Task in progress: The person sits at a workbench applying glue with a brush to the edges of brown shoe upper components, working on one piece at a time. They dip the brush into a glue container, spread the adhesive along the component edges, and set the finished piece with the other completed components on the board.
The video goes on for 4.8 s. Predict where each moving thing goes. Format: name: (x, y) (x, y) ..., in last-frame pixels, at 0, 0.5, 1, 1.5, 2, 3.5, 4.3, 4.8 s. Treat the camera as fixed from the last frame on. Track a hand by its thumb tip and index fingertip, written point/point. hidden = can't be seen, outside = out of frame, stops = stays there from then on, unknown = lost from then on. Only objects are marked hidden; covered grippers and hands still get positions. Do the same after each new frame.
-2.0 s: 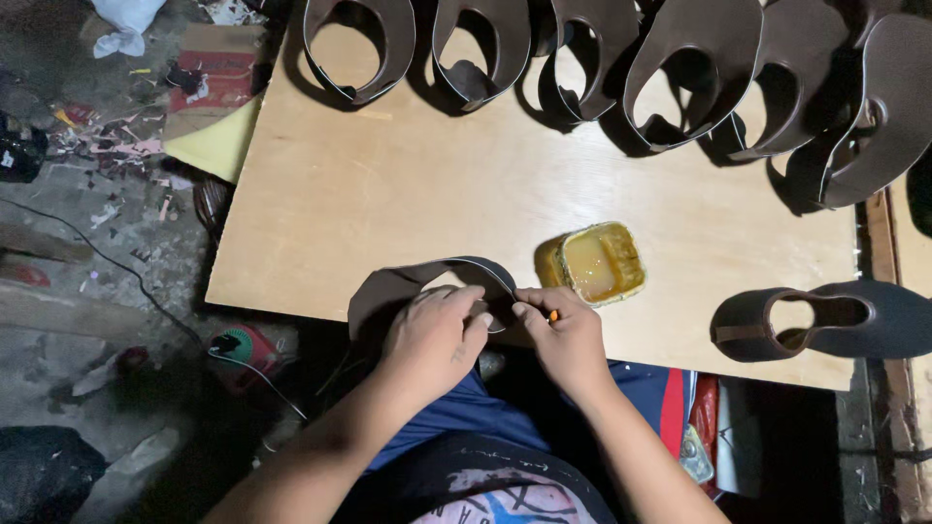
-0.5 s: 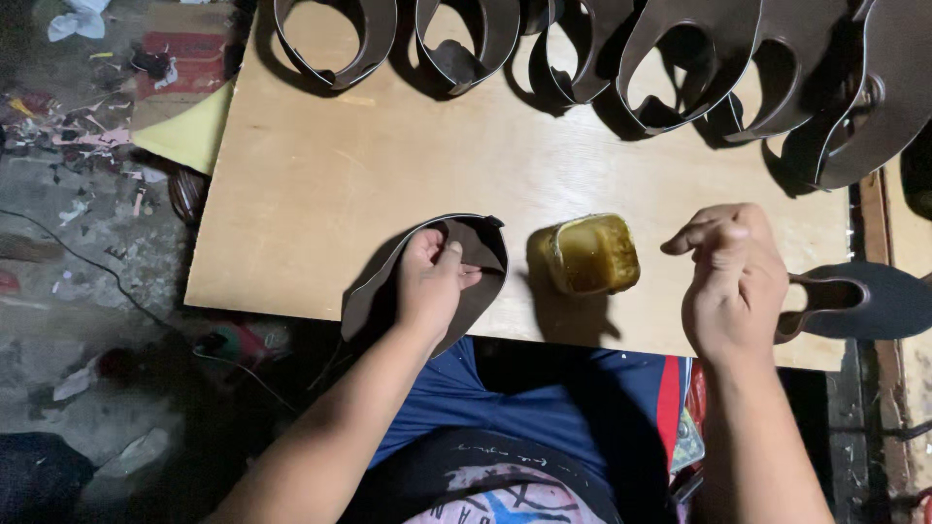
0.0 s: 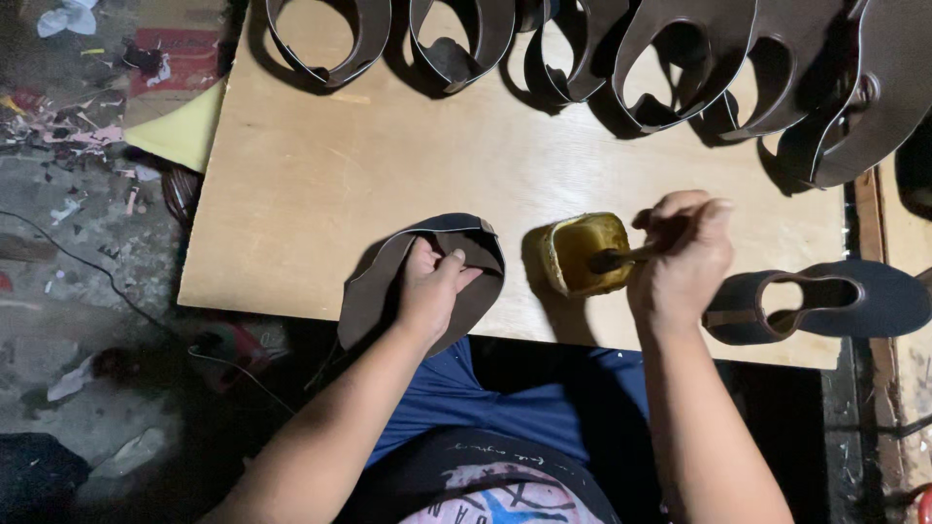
orange-handled glue brush: (635, 255) (616, 253) (662, 267) (497, 255) (496, 243) (506, 268) (620, 256) (575, 292)
left hand: (460, 248)/(459, 235) (452, 247)/(444, 228) (456, 256)/(458, 235) (463, 256)/(467, 240) (468, 255)/(471, 231) (450, 252)/(438, 219) (452, 252)/(452, 232) (445, 256)/(450, 228)
right hand: (733, 210)/(665, 218) (604, 262)/(618, 245) (646, 284)/(660, 267) (491, 266)/(495, 248) (484, 246)/(493, 230) (511, 281)/(520, 266) (608, 259)/(624, 252) (572, 304)/(580, 288)

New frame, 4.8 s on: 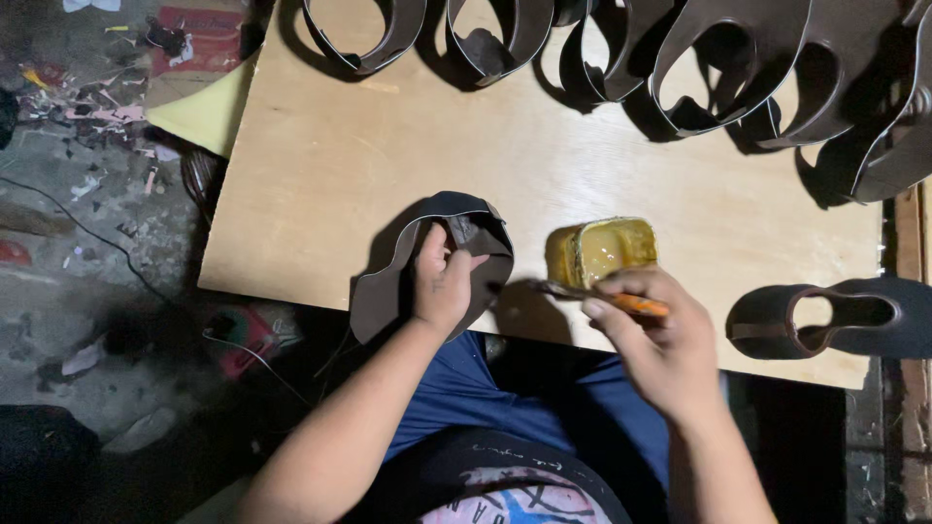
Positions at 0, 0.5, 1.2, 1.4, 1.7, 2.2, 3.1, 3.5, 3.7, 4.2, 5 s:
brown shoe upper: (414, 265) (415, 265) (409, 266) (409, 264) (409, 266) (406, 268) (407, 268) (403, 267) (403, 269) (408, 289) (421, 193)
orange-handled glue brush: (600, 297) (546, 277) (523, 245) (498, 229) (501, 236) (511, 245) (525, 251) (538, 269) (504, 244) (544, 276) (568, 325)
left hand: (464, 252)/(471, 224) (468, 250)/(474, 237) (468, 244)/(476, 221) (468, 247)/(476, 219) (470, 248)/(477, 216) (457, 234)/(452, 225) (444, 228)/(448, 230) (439, 225)/(446, 227) (442, 226)/(446, 234) (460, 266)/(467, 271) (503, 336)/(474, 300)
right hand: (597, 309)/(606, 293) (546, 284)/(550, 276) (522, 254)/(528, 248) (494, 238)/(499, 226) (505, 247)/(506, 238) (514, 260)/(513, 251) (526, 266)/(534, 255) (541, 259)/(543, 260) (506, 257)/(518, 251) (519, 288)/(526, 257) (540, 278)/(536, 275)

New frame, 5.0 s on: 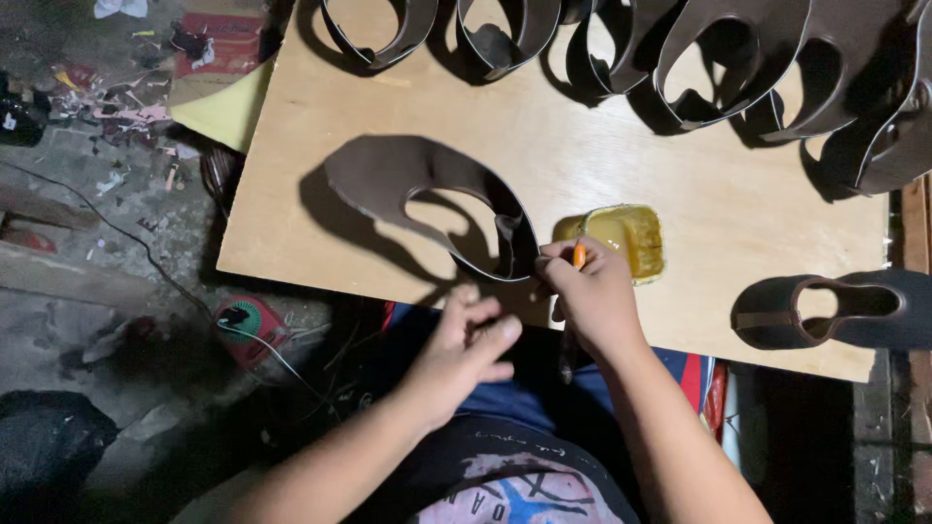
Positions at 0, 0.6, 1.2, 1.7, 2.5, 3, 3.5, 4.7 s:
brown shoe upper: (430, 182) (431, 211) (409, 213) (389, 187) (412, 171) (409, 174) (405, 190) (485, 137)
orange-handled glue brush: (572, 313) (555, 271) (498, 271) (581, 268) (592, 292) (515, 255) (505, 277) (692, 259)
left hand: (507, 321)/(480, 288) (449, 286)/(434, 263) (441, 280)/(447, 260) (439, 269)/(438, 235) (468, 239)/(466, 209) (464, 239)/(464, 217) (471, 240)/(475, 228) (461, 233)/(439, 217)
right hand: (545, 266)/(541, 264) (604, 232)/(577, 247) (496, 285)/(496, 269) (597, 288)/(600, 271) (589, 314)/(596, 296) (511, 264)/(513, 251) (510, 286)/(508, 278) (679, 261)/(692, 257)

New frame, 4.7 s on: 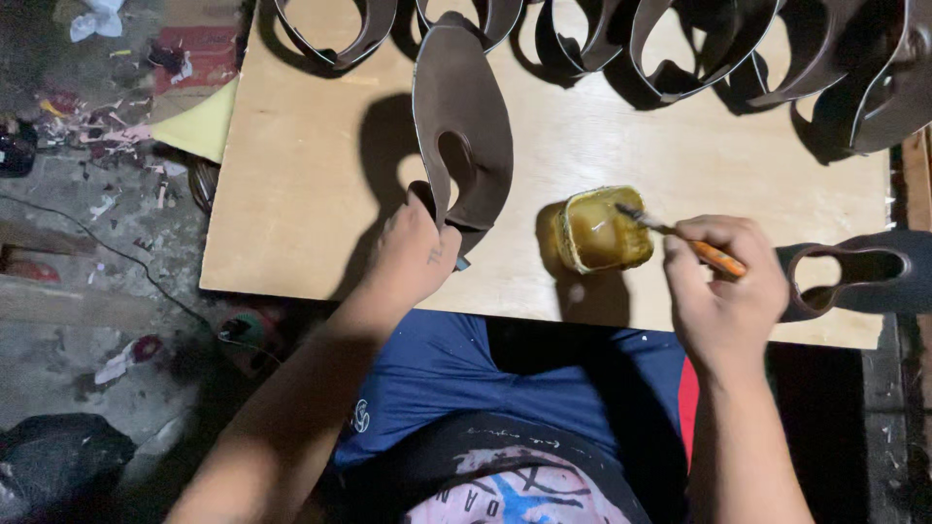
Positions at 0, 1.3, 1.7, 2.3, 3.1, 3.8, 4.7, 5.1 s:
brown shoe upper: (462, 128) (516, 139) (528, 148) (506, 155) (455, 134) (436, 167) (386, 176) (380, 181)
orange-handled glue brush: (680, 237) (495, 267) (517, 271) (506, 281) (629, 246) (503, 290) (492, 272) (475, 269)
left hand: (446, 229)/(423, 214) (461, 204)/(445, 186) (470, 226)/(453, 198) (458, 237)/(434, 207) (460, 230)/(456, 218) (444, 235)/(450, 225) (436, 234)/(432, 223) (436, 229)/(425, 219)
right hand: (667, 241)/(680, 235) (491, 296)/(499, 279) (509, 288)/(514, 279) (499, 298)/(501, 289) (630, 251)/(636, 238) (506, 303)/(506, 295) (497, 290)/(496, 280) (476, 285)/(473, 270)

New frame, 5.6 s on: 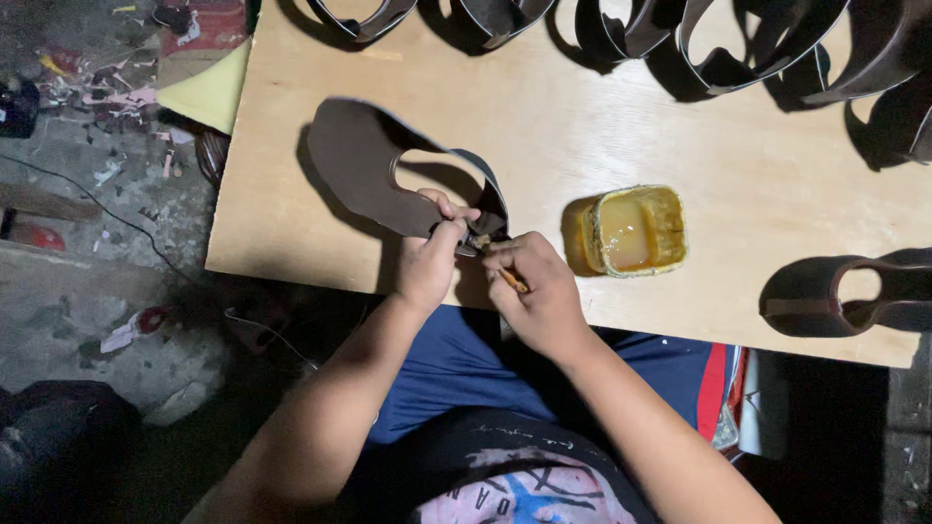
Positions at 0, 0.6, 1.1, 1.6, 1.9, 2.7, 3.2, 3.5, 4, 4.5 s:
brown shoe upper: (393, 170) (403, 177) (525, 131) (507, 134) (479, 134) (385, 172) (387, 177) (385, 188) (435, 156) (596, 224)
orange-handled glue brush: (499, 263) (514, 270) (527, 282) (521, 273) (508, 265) (504, 277) (510, 270) (516, 279) (625, 338) (694, 298)
left hand: (459, 220)/(449, 211) (460, 227)/(456, 217) (488, 219)/(483, 212) (467, 217)/(460, 199) (456, 232)/(458, 207) (446, 222)/(440, 222) (434, 217)/(464, 223) (451, 208)/(464, 209) (464, 227)/(462, 229) (529, 343)/(535, 272)
right hand: (496, 278)/(491, 264) (524, 282)/(519, 277) (531, 295)/(533, 289) (522, 288)/(526, 279) (504, 284)/(508, 272) (515, 294)/(513, 292) (510, 283)/(503, 268) (524, 295)/(517, 289) (624, 301)/(617, 260) (649, 282)/(649, 274)

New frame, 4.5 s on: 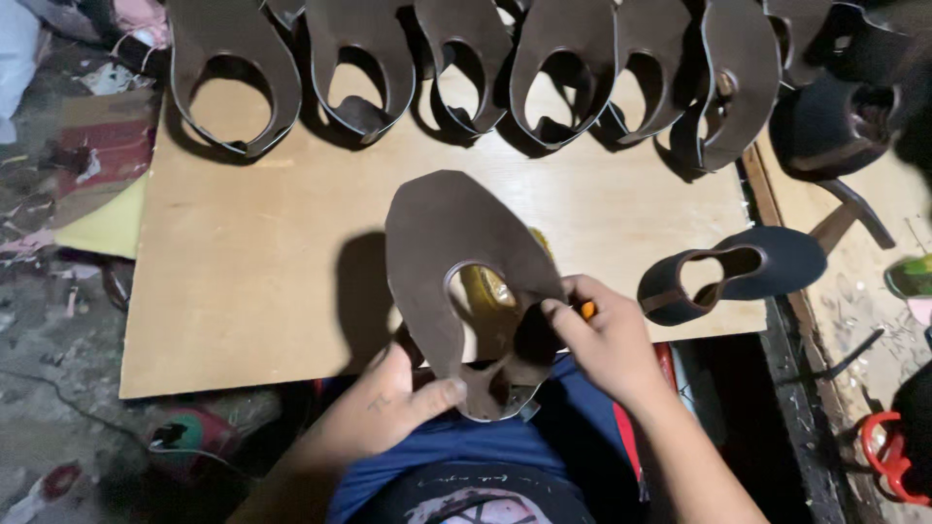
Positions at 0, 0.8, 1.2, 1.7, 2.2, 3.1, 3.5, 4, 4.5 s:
brown shoe upper: (469, 265) (849, 127) (773, 139) stops
orange-handled glue brush: (585, 310) (873, 219) (849, 259) (766, 349) (711, 405) (466, 304) (613, 280) (593, 276) (584, 284)
black and brown shoe upper: (737, 272) (737, 272) (737, 272) (775, 289) (594, 316) (349, 290) (327, 336) stops
left hand: (453, 385)/(446, 320) (354, 292)/(359, 297) (351, 293)/(354, 293) (346, 329)/(329, 308) (219, 353)/(148, 373) (257, 370)/(223, 361) (279, 383)/(267, 375) (314, 378)/(330, 390) (445, 379)/(444, 388)
right hand: (546, 305)/(546, 298) (823, 211)/(835, 200) (796, 245)/(803, 243) (718, 333)/(732, 324) (674, 409)/(674, 390) (444, 297)/(446, 274) (684, 229)/(674, 220) (638, 268)/(642, 257) (543, 364)/(529, 341)

